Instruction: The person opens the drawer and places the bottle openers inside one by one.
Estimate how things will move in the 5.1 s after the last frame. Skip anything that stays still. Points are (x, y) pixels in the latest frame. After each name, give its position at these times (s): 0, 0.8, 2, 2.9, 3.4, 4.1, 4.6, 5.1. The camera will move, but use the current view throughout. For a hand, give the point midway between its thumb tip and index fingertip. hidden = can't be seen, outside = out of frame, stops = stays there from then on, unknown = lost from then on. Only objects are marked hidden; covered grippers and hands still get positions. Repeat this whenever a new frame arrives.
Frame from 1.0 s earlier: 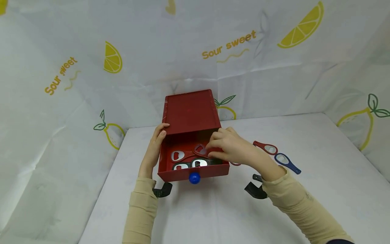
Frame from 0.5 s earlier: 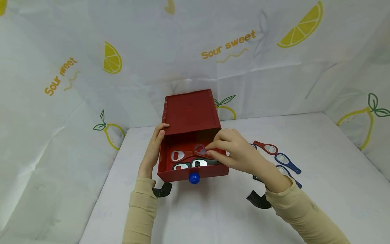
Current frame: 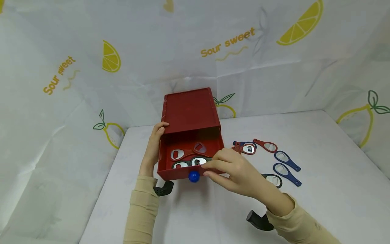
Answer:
red top drawer with blue knob: (192, 160) (192, 161) (192, 152) (188, 137) stops
right hand: (208, 174) (201, 186) (198, 167) (196, 142) (196, 142) (202, 151) (200, 155) (200, 160)

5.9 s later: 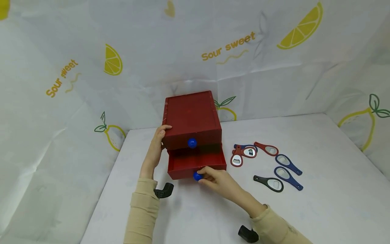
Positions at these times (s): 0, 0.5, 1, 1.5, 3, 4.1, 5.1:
black bottle opener: (270, 183) (270, 183) (270, 183) (270, 183) (269, 182) (269, 178) (218, 154)
right hand: (203, 180) (204, 186) (204, 191) (204, 195) (272, 185) (277, 183) (228, 158)

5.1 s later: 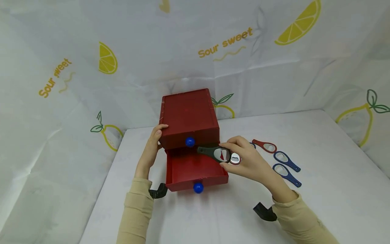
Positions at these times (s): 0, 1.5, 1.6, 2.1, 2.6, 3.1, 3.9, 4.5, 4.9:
black bottle opener: (216, 153) (186, 176) stops
right hand: (226, 157) (194, 177) (194, 178) (194, 178) (196, 173) (211, 162) (261, 162) (287, 173) (293, 177)

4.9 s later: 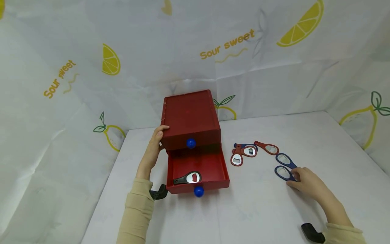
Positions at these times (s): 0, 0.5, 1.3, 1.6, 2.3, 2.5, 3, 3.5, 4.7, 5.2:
blue bottle opener: (287, 176) (286, 175) (273, 165) (252, 159) (198, 161) (191, 167) (187, 168) stops
right hand: (296, 179) (295, 181) (282, 170) (262, 164) (206, 163) (199, 167) (192, 168) (192, 167) (213, 158) (237, 148)

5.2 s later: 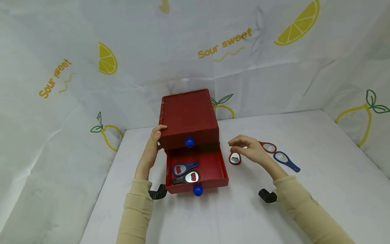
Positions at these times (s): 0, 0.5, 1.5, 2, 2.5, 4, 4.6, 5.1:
red bottle opener: (235, 157) (235, 156) (233, 156) (236, 155) (238, 148) (207, 162) (206, 167) (206, 168)
right hand: (235, 147) (243, 146) (245, 157) (250, 156) (253, 152) (217, 164) stops

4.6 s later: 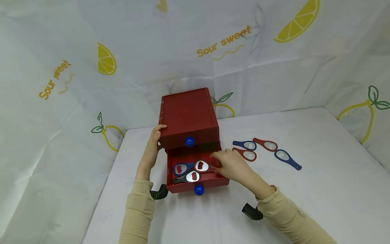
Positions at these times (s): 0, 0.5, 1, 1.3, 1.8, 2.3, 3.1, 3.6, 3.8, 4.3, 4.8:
red middle drawer with blue knob: (197, 171) (197, 171) (197, 171) (197, 171) (197, 171) (197, 171) (197, 169) (194, 161) (193, 158) (189, 154) (190, 153)
right hand: (217, 165) (216, 165) (219, 160) (222, 165) (217, 183) (205, 197) (203, 188) (199, 171) (198, 165) (198, 158) (201, 157)

